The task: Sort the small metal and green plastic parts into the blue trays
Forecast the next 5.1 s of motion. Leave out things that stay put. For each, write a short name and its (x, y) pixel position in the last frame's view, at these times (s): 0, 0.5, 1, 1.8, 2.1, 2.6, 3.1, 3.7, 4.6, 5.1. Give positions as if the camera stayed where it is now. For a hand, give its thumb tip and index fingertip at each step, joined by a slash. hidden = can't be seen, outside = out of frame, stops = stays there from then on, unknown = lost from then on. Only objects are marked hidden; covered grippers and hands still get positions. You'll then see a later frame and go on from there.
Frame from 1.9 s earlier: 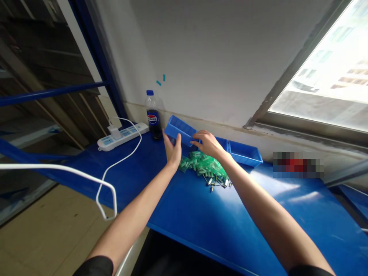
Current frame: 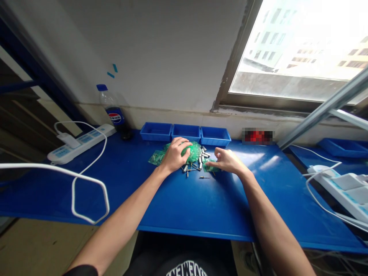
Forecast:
bag of green plastic parts: (211, 166) (209, 154) (199, 144) (195, 143) (192, 139) (172, 125) (153, 129) stops
bag of green plastic parts: hidden hidden hidden hidden hidden hidden hidden (183, 149) (179, 136) (163, 126)
left hand: (189, 149)/(193, 146) (191, 148)/(194, 146) (196, 149)/(193, 152) (194, 147)/(190, 151) (190, 144)/(188, 147) (165, 138)/(167, 138) (177, 143)/(178, 142) (183, 146)/(182, 141) (185, 141)/(180, 131) (166, 126)/(170, 133)
right hand: (207, 164)/(218, 159) (210, 152)/(213, 147) (206, 151)/(211, 141) (203, 165)/(201, 165) (195, 151)/(196, 147) (174, 130)/(175, 128) (184, 144)/(190, 137) (187, 145)/(192, 144) (183, 137)/(185, 139) (187, 134)/(187, 134)

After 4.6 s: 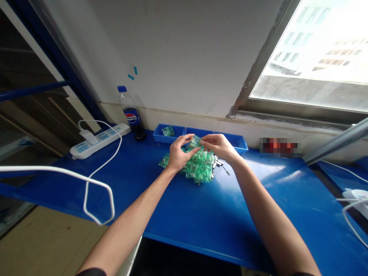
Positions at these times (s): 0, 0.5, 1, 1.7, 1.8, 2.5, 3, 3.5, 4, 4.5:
bag of green plastic parts: (194, 142) (177, 130) (168, 131) (168, 131) (168, 131) hidden hidden hidden hidden hidden
bag of green plastic parts: hidden hidden (197, 163) (201, 147) (201, 146) (169, 133) (169, 133) (169, 133) hidden hidden
bag of green plastic parts: hidden hidden hidden hidden hidden (202, 154) (205, 152) (202, 143) (170, 133) (170, 133)
left hand: (199, 147)/(194, 136) (180, 130)/(183, 137) (196, 174)/(194, 164) (202, 155)/(198, 157) (200, 153)/(196, 158) (192, 146)/(191, 148) (197, 155)/(199, 153) (201, 150)/(198, 152) (180, 132)/(181, 137) (196, 146)/(196, 148)
right hand: (198, 143)/(199, 145) (202, 140)/(202, 140) (201, 174)/(202, 160) (204, 151)/(211, 154) (204, 150)/(209, 153) (209, 150)/(213, 152) (210, 145)/(212, 148) (207, 143)/(209, 146) (209, 153)/(213, 155) (210, 155)/(214, 157)

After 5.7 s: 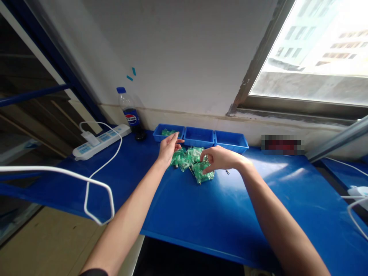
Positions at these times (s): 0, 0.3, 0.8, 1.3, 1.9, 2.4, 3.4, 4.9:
bag of green plastic parts: (201, 167) (201, 165) (202, 150) (176, 132) (172, 133) hidden hidden hidden
bag of green plastic parts: (204, 175) (204, 175) (204, 175) (203, 173) (199, 157) (196, 149) (170, 131) hidden
bag of green plastic parts: hidden hidden hidden hidden hidden hidden (195, 153) (169, 133)
left hand: (180, 132)/(181, 134) (191, 139)/(193, 146) (203, 156)/(199, 158) (176, 132)/(176, 135) (193, 143)/(194, 145) (192, 145)/(189, 150) (196, 159)/(197, 148) (188, 141)/(189, 145)
right hand: (203, 173)/(202, 163) (203, 172)/(203, 163) (203, 151)/(212, 153) (203, 172)/(203, 163) (203, 159)/(208, 159) (207, 141)/(213, 146) (202, 157)/(207, 152) (200, 154)/(201, 148)

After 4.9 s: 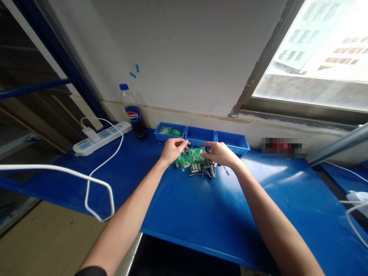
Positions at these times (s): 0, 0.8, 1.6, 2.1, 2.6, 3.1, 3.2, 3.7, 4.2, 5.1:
bag of green plastic parts: (195, 155) (201, 149) (173, 131) (173, 131) hidden hidden hidden hidden hidden hidden
bag of green plastic parts: hidden hidden (195, 155) (195, 153) (199, 148) (180, 132) (174, 131) (174, 131) hidden hidden
bag of green plastic parts: hidden hidden hidden hidden hidden (200, 153) (198, 153) (201, 148) (199, 150) (175, 132)
left hand: (189, 141)/(190, 145) (198, 153)/(195, 152) (179, 133)/(179, 136) (185, 137)/(186, 139) (196, 149)/(194, 152) (182, 134)/(181, 139) (176, 130)/(179, 135) (191, 140)/(191, 143) (197, 154)/(191, 160) (184, 152)/(184, 146)
right hand: (201, 154)/(202, 148) (207, 144)/(209, 145) (200, 150)/(202, 150) (198, 153)/(202, 151) (202, 145)/(203, 139) (204, 149)/(210, 152) (203, 151)/(209, 153) (204, 147)/(205, 143) (204, 143)/(207, 139) (200, 149)/(198, 148)

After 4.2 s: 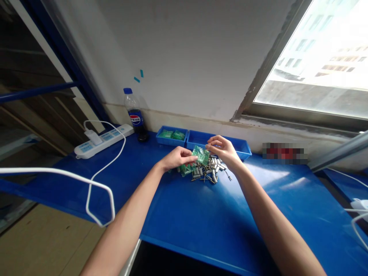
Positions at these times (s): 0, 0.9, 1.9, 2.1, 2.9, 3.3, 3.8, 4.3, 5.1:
bag of green plastic parts: (201, 155) (176, 136) hidden hidden hidden hidden hidden hidden hidden
bag of green plastic parts: hidden (183, 155) (196, 147) (183, 133) (175, 134) (175, 134) hidden hidden hidden
bag of green plastic parts: hidden hidden hidden hidden hidden (177, 161) (177, 159) (191, 152) (176, 134)
left hand: (199, 159)/(193, 165) (185, 156)/(186, 150) (194, 148)/(191, 152) (184, 138)/(183, 142) (183, 147)/(182, 139) (182, 162)/(181, 153) (178, 154)/(180, 150) (193, 148)/(190, 147) (176, 151)/(181, 150)
right hand: (206, 147)/(209, 144) (201, 154)/(200, 152) (202, 147)/(203, 152) (205, 144)/(204, 150) (202, 148)/(203, 151) (202, 149)/(202, 151) (201, 150)/(201, 152) (196, 154)/(196, 153) (184, 138)/(182, 139)

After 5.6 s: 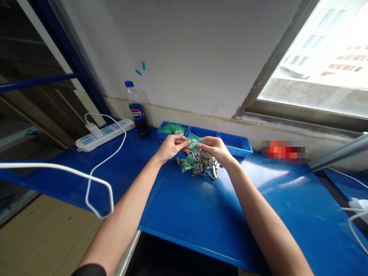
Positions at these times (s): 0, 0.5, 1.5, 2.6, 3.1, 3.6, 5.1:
bag of green plastic parts: (194, 143) (187, 126) (175, 129) hidden hidden hidden hidden
bag of green plastic parts: (187, 163) (187, 163) (188, 160) (175, 130) (176, 130) hidden hidden
small metal part: (178, 161) (178, 161) hidden (177, 161) (187, 152) (209, 156) hidden
left hand: (194, 143)/(189, 144) (177, 141)/(176, 144) (187, 168)/(185, 158) (179, 160)/(178, 154) (189, 154)/(191, 152) (210, 157)/(207, 153) (205, 156)/(203, 147)
right hand: (197, 145)/(196, 143) (191, 129)/(190, 127) (196, 141)/(193, 140) (184, 132)/(182, 130) (199, 138)/(197, 141) (214, 157)/(211, 154) (213, 157)/(211, 152)

